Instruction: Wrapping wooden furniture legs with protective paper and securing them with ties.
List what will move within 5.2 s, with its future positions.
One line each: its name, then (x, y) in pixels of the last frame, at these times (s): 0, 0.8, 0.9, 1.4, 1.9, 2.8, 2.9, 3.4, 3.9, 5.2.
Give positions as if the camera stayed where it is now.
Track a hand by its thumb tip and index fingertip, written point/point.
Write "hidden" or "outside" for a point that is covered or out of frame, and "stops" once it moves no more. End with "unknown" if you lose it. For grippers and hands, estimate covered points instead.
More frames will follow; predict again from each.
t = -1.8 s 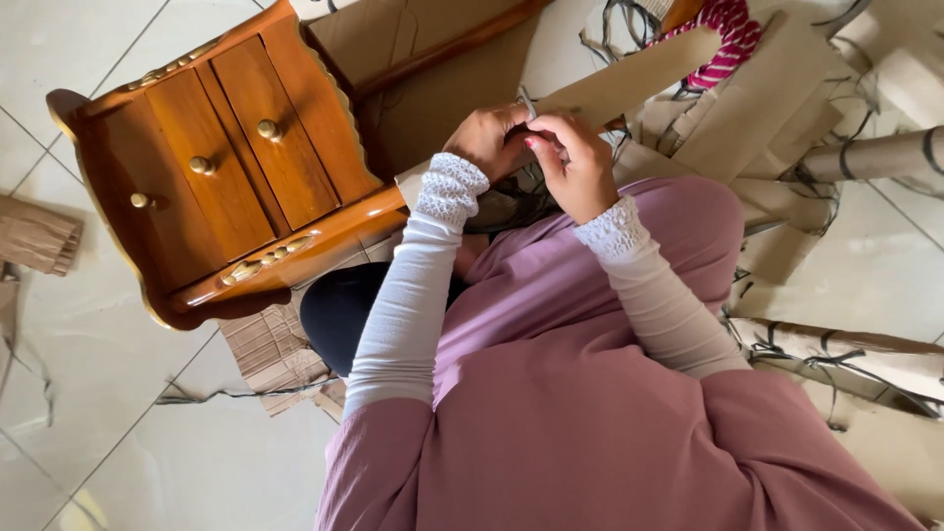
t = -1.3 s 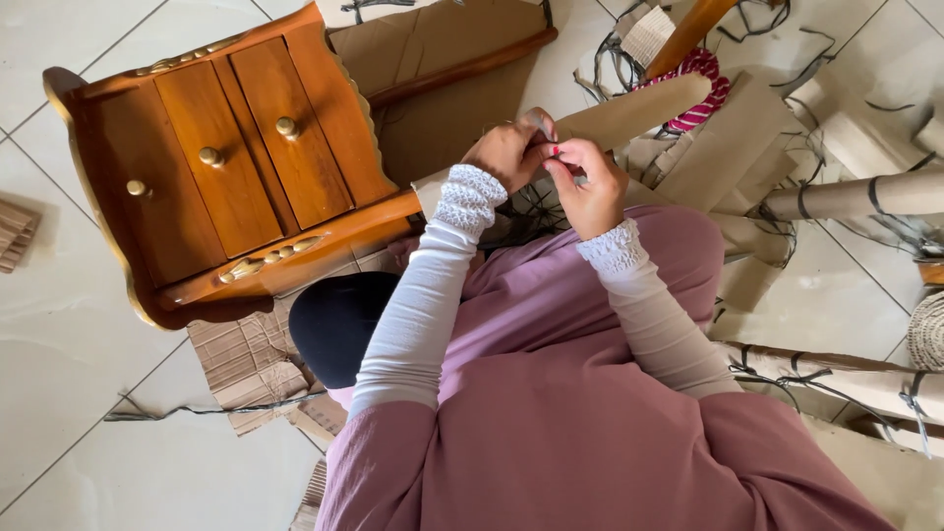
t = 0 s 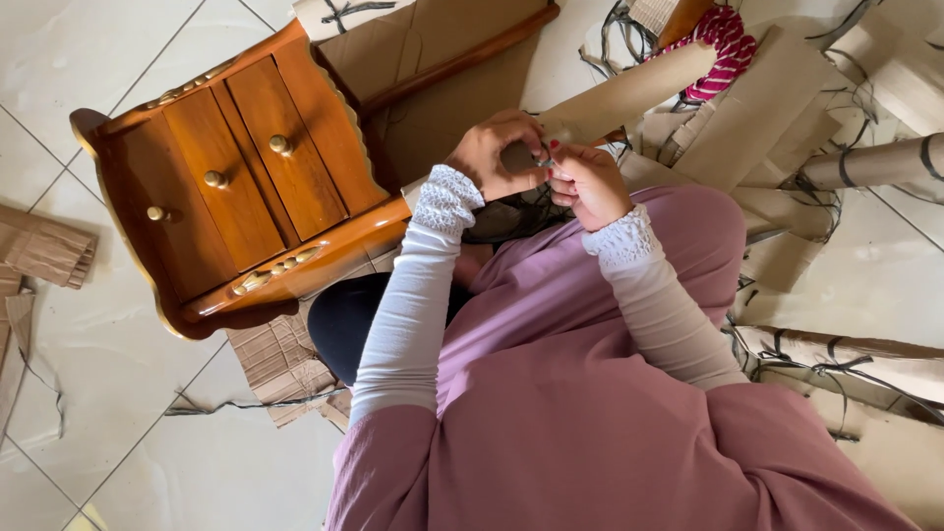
dark grey plastic tie: (543, 159) (537, 144) (531, 140) (528, 136) (520, 136) (537, 160) (539, 155) (540, 134) (543, 125) (540, 139)
right hand: (546, 153)/(554, 164) (561, 151)/(564, 167) (559, 150)/(557, 165) (547, 173)/(542, 186) (530, 170)/(530, 183) (530, 172)/(534, 192) (533, 174)/(535, 193) (546, 118)/(550, 134) (539, 145)/(552, 138) (529, 157)/(528, 148)

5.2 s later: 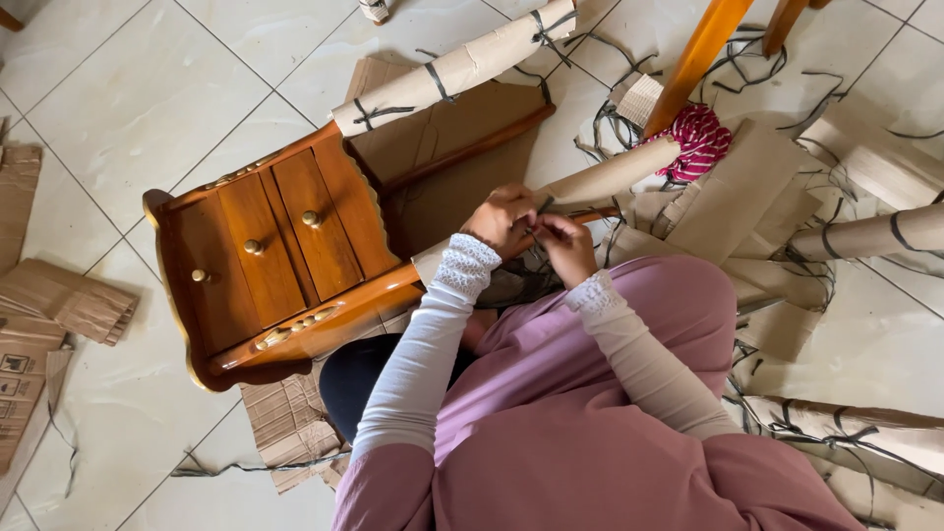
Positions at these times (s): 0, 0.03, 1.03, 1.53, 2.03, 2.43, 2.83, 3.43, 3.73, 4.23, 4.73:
dark grey plastic tie: hidden hidden hidden hidden hidden hidden (540, 258) (556, 270) (520, 283) (454, 261) (462, 261)
left hand: (536, 220)/(532, 221) (537, 220)/(534, 220) (525, 222)/(524, 222) (515, 336)/(519, 312) (513, 337)/(516, 316) (514, 337)/(516, 316) (511, 336)/(512, 315) (528, 320)/(532, 301) (532, 301)/(545, 300) (447, 203)/(452, 213) (456, 215)/(446, 240)
right hand: (531, 229)/(529, 221) (533, 227)/(531, 221) (543, 241)/(543, 241) (551, 286)/(549, 281) (545, 300)/(544, 298) (547, 287)/(545, 277) (539, 280)/(541, 282) (548, 283)/(554, 298) (518, 331)/(526, 338) (462, 312)/(466, 316) (471, 303)/(477, 318)

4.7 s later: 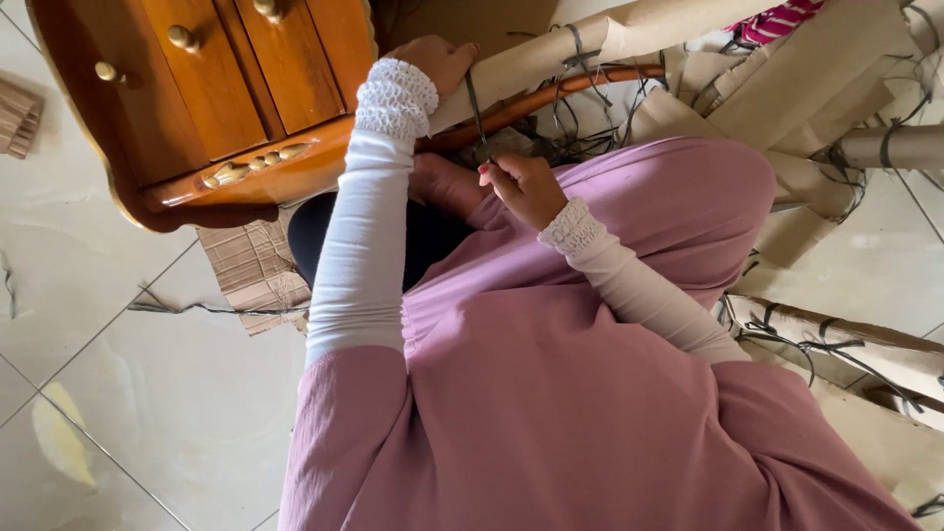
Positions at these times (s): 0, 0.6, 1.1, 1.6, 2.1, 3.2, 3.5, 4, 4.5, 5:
dark grey plastic tie: (476, 112) (484, 114) (499, 106) (508, 112) (500, 128) (489, 75) (476, 83) (479, 82) (473, 90) (486, 91)
left hand: (478, 44)/(457, 80) (468, 57)/(433, 84) (468, 54)/(431, 80) (495, 92)/(489, 69) (487, 103)/(490, 104) (484, 99)/(489, 56) (478, 113)/(480, 46) (476, 116)/(481, 54) (469, 109)/(473, 48) (484, 124)/(488, 83)
right hand: (484, 169)/(486, 188) (501, 144)/(491, 135) (522, 127)/(513, 105) (524, 132)/(515, 151) (501, 149)/(498, 152) (484, 115)/(487, 112) (487, 111)/(487, 109) (486, 104)/(490, 102) (469, 128)/(473, 121) (492, 111)/(491, 113)

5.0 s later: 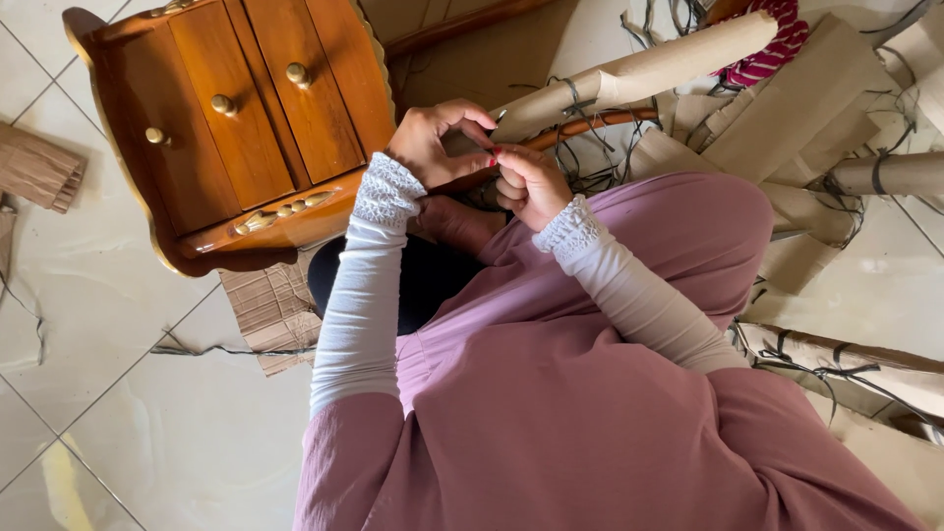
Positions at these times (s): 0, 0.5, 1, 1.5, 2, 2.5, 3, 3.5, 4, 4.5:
dark grey plastic tie: (493, 136) (485, 142) (475, 151) (466, 138) (461, 132) (463, 143) (481, 139) (471, 139) (460, 114) (467, 110)
left hand: (491, 166)/(494, 129) (488, 142)/(477, 139) (482, 124)/(478, 112) (457, 89)/(475, 89) (435, 74)/(453, 71) (474, 139)/(473, 134) (483, 144)/(475, 136) (473, 152)/(469, 158) (468, 138)/(456, 158) (466, 131)/(464, 131)
right hand: (498, 153)/(497, 155) (489, 152)/(486, 152) (486, 164)/(486, 166) (483, 186)/(482, 190) (479, 173)/(475, 183) (467, 181)/(464, 185) (476, 191)/(482, 208) (464, 112)/(466, 116) (466, 141)/(492, 120) (468, 146)/(468, 146)

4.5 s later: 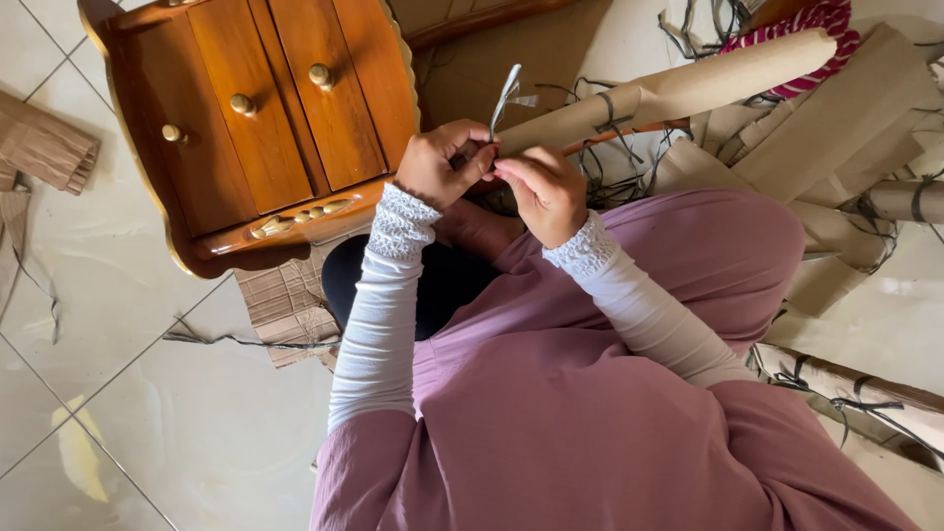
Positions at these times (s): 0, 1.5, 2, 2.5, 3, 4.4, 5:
dark grey plastic tie: (497, 125) (501, 151) (509, 158) stops
dark grey plastic tie: hidden hidden hidden hidden hidden (709, 189) (689, 124)
left hand: (496, 148)/(493, 148) (498, 176)/(481, 172) (498, 206)/(486, 208) (566, 237)/(573, 221) (571, 228)/(573, 221) (758, 158)/(767, 173) (701, 42)/(691, 49)
right hand: (497, 164)/(496, 164) (511, 166)/(506, 164) (573, 198)/(568, 187) (686, 171)/(681, 168) (601, 189)/(597, 186) (680, 220)/(681, 213) (691, 192)/(689, 188)

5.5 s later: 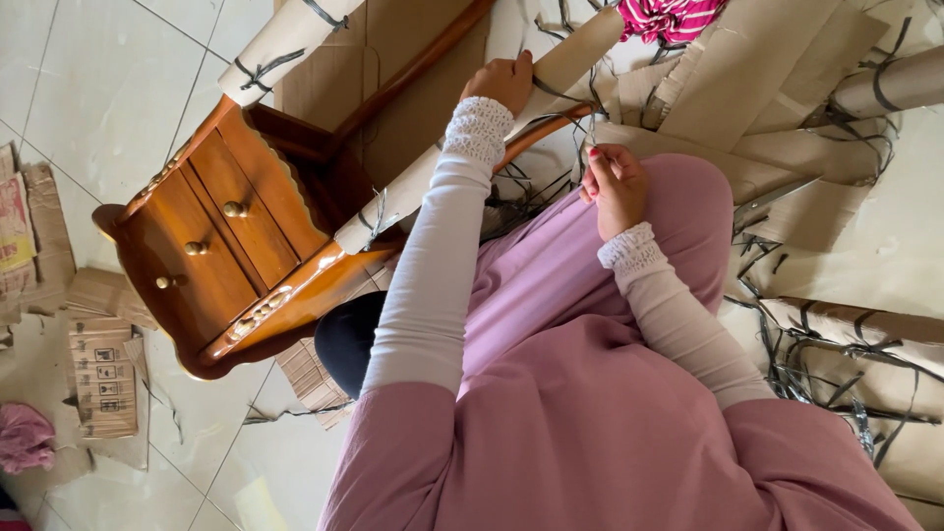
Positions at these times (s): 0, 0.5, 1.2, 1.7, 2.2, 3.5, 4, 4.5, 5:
dark grey plastic tie: (572, 106) (541, 133) (548, 129) (589, 109) (580, 132) (557, 82) (547, 115) (556, 84) (539, 110)
left hand: (527, 54)/(523, 97) (547, 44)/(516, 96) (559, 97)/(528, 82) (548, 107)/(573, 56) (564, 109)/(566, 106) (538, 72)/(562, 59) (541, 97)/(542, 106) (545, 104)/(547, 103) (534, 91)/(544, 91)
right hand: (590, 152)/(590, 156) (542, 162)/(543, 166) (558, 156)/(565, 152) (610, 131)/(608, 125) (596, 146)/(596, 144) (533, 106)/(521, 102) (543, 96)/(520, 85) (561, 78)/(569, 78) (549, 104)/(544, 110)

